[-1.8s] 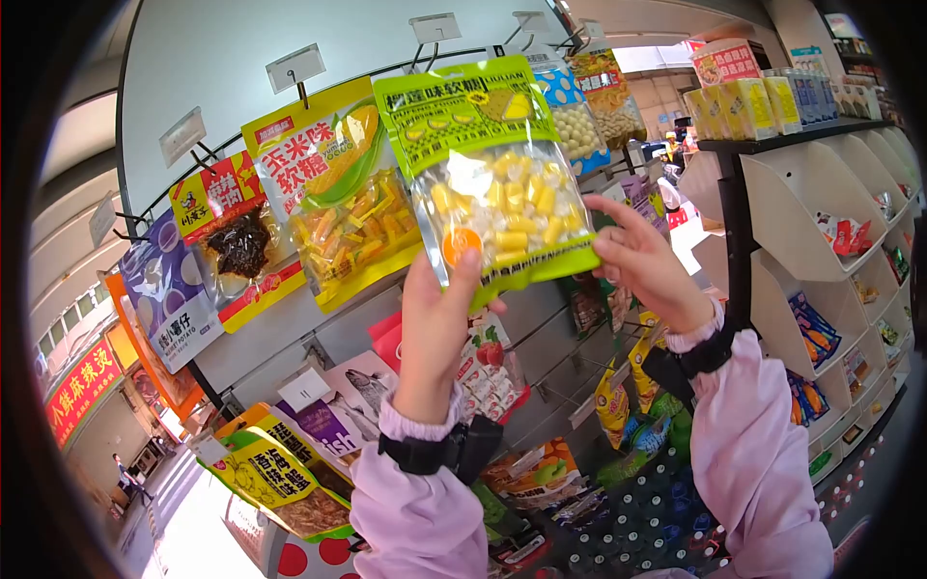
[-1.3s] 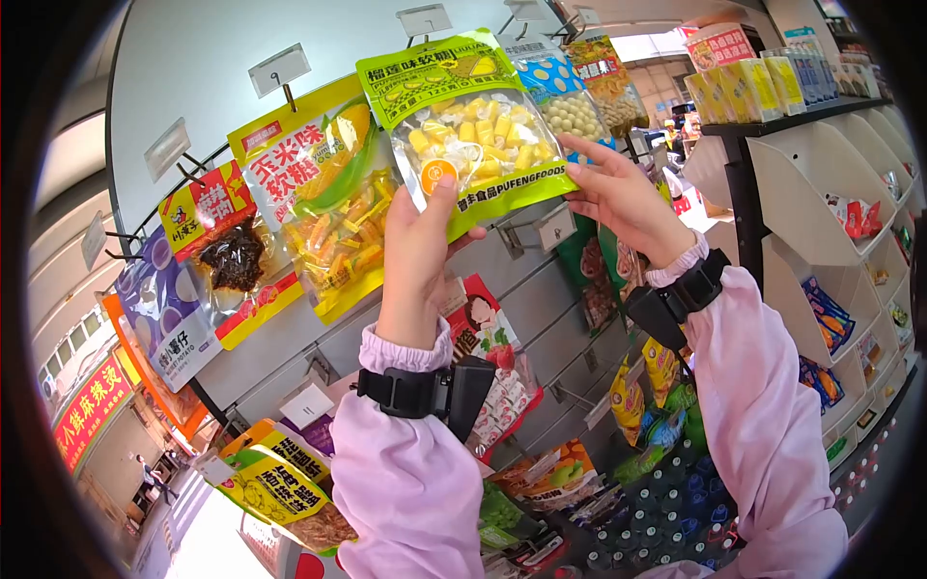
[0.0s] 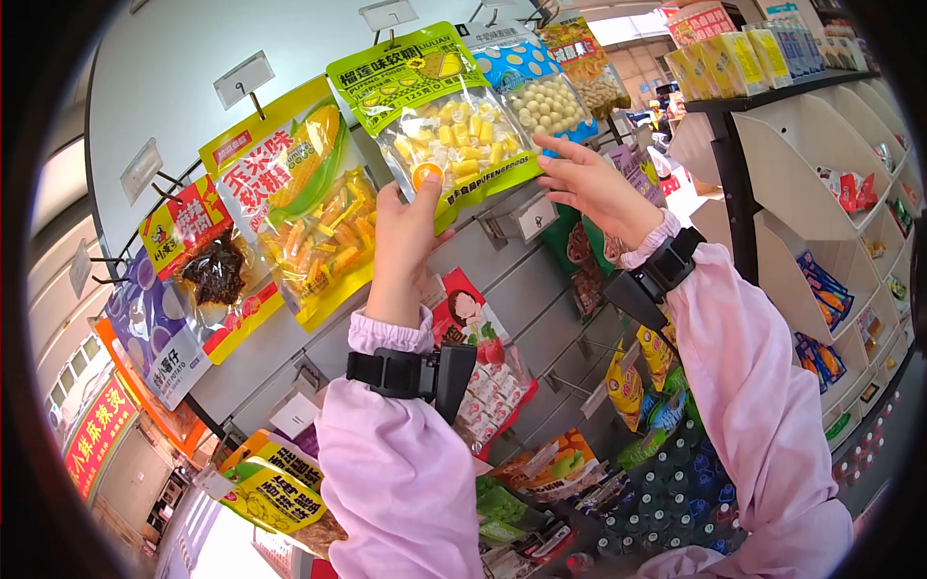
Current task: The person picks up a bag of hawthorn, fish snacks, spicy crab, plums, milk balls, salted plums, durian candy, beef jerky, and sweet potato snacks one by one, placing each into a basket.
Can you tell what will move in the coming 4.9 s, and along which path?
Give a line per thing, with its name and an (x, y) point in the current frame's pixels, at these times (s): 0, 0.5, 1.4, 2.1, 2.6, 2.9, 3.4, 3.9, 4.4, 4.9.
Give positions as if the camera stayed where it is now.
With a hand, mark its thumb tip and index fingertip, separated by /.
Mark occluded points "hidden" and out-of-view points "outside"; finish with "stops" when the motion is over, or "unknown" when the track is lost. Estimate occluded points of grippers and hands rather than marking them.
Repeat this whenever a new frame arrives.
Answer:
left hand: (434, 175)/(427, 180) (455, 167)/(406, 158) outside outside unknown
right hand: (543, 161)/(534, 144) (614, 170)/(595, 145) outside unknown

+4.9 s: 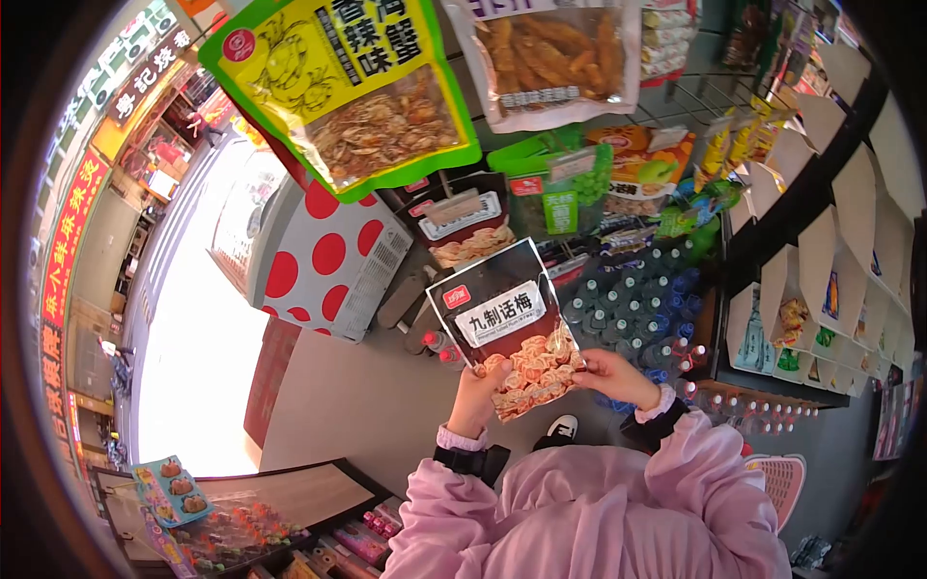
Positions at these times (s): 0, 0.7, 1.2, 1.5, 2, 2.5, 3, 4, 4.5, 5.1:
dark salted plum bag: (507, 330) (483, 271) (483, 267) (473, 265) (480, 268) (478, 267) (475, 265) (462, 232) stops
left hand: (508, 366)/(504, 349) (470, 299)/(466, 284) (470, 293)/(465, 280) (464, 293)/(460, 280) (469, 293)/(463, 278) (467, 294)/(462, 279) (471, 284)/(462, 269) (697, 433)/(700, 422) (747, 517)/(754, 510) (739, 506)/(744, 500)
right hand: (577, 378)/(566, 359) (543, 313)/(536, 299) (538, 311)/(533, 302) (536, 308)/(530, 301) (537, 308)/(530, 301) (535, 312)/(529, 307) (536, 303)/(535, 284) (724, 487)/(721, 481) (727, 509)/(728, 507) (706, 500)/(699, 504)

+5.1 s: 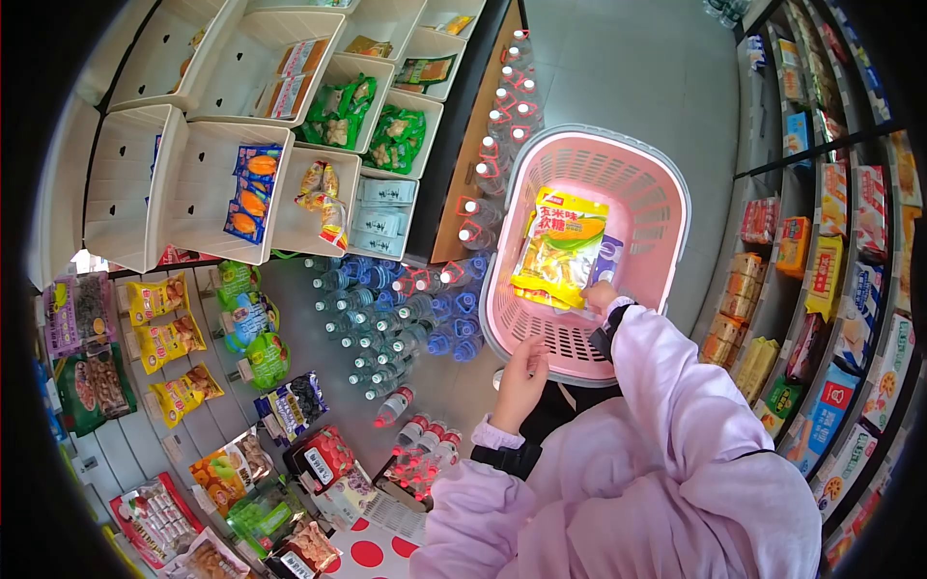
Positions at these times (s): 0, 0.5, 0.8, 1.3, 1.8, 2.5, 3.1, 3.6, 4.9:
yellow corn candy bag: (561, 248) (559, 254) (568, 251) (595, 264) (405, 404) (284, 550) (253, 569) outside hidden
left hand: (545, 359)/(541, 339) (546, 363)/(544, 344) (541, 365)/(540, 347) (530, 387)/(531, 370) (396, 477)/(424, 432) outside outside outside unknown
right hand: (578, 292)/(587, 293) (576, 287)/(583, 286) (581, 277)/(584, 284) (607, 282)/(600, 278) (461, 552)/(447, 528) (326, 578)/(321, 570) outside (249, 576)/(237, 569) unknown

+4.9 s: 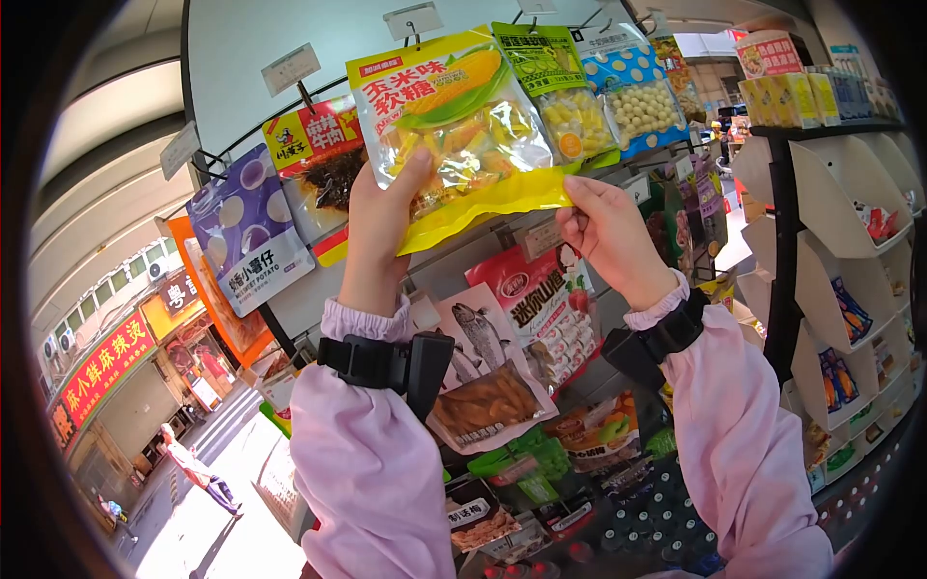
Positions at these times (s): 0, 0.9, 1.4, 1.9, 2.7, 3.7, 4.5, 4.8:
yellow corn candy bag: (452, 138) (452, 121) (458, 113) (453, 106) (462, 118) (455, 100) (451, 134) (451, 134)
left hand: (425, 151)/(422, 142) (421, 131)/(424, 124) (413, 120)/(424, 113) (405, 114)/(420, 106) (423, 126)/(435, 111) (417, 96)/(430, 93) (426, 164)/(430, 153) (418, 198)/(408, 183)
right hand: (576, 179)/(559, 188) (575, 156)/(558, 145) (582, 148)/(566, 129) (589, 133)/(568, 122) (601, 150)/(580, 138) (597, 126)/(577, 108) (575, 175)/(560, 178) (582, 196)/(571, 194)

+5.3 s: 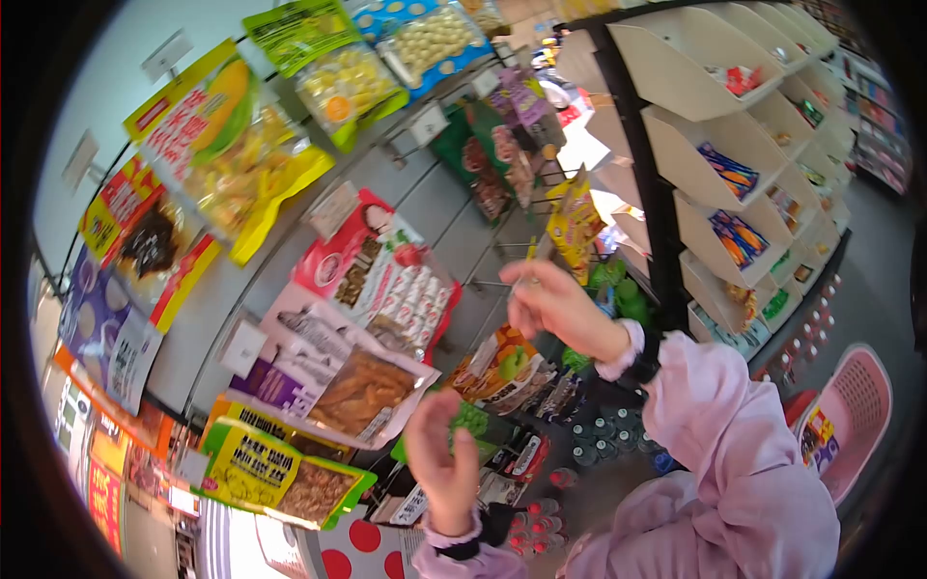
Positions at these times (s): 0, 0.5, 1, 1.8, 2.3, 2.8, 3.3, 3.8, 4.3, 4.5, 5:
red and yellow beef jerky bag: (815, 436) (815, 436) (815, 436) (818, 425) (823, 436) (869, 360) (669, 414) (227, 433) (144, 286) (135, 256) (133, 236)
left hand: (464, 429)/(433, 398) (693, 440)/(696, 434) (802, 447)/(805, 440) (806, 451)/(805, 447) (803, 464)/(805, 460) (836, 401)/(835, 395) (667, 476)/(670, 454) (265, 531)/(233, 486) (111, 346)/(119, 329) (97, 309)/(106, 291) (93, 292)/(102, 269)
right hand: (522, 289)/(508, 283) (750, 428)/(745, 418) (832, 443)/(828, 446) (811, 445)/(809, 452) (824, 452)/(821, 459) (890, 382)/(890, 390) (762, 432)/(753, 429) (393, 473)/(364, 455) (191, 306)/(185, 262) (166, 268)/(165, 226) (154, 240)/(153, 206)

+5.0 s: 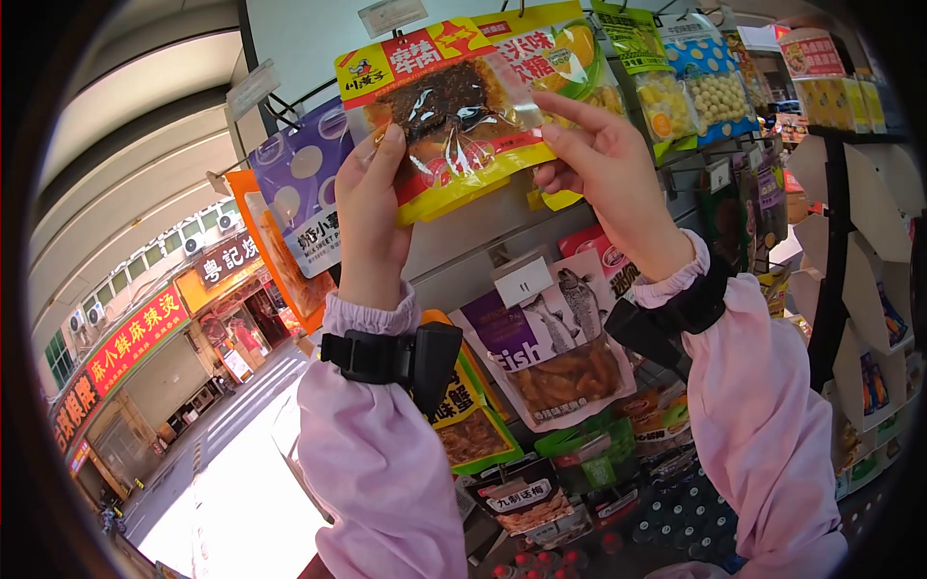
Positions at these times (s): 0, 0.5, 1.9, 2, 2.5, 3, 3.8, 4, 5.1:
left hand: (395, 127)/(414, 117) (393, 112)/(413, 104) (404, 151)/(398, 148) (402, 167)/(375, 157) (701, 439)/(705, 413) unknown
right hand: (548, 130)/(535, 102) (548, 106)/(531, 84) (560, 158)/(542, 143) (575, 173)/(557, 157) (758, 459)/(742, 457) unknown

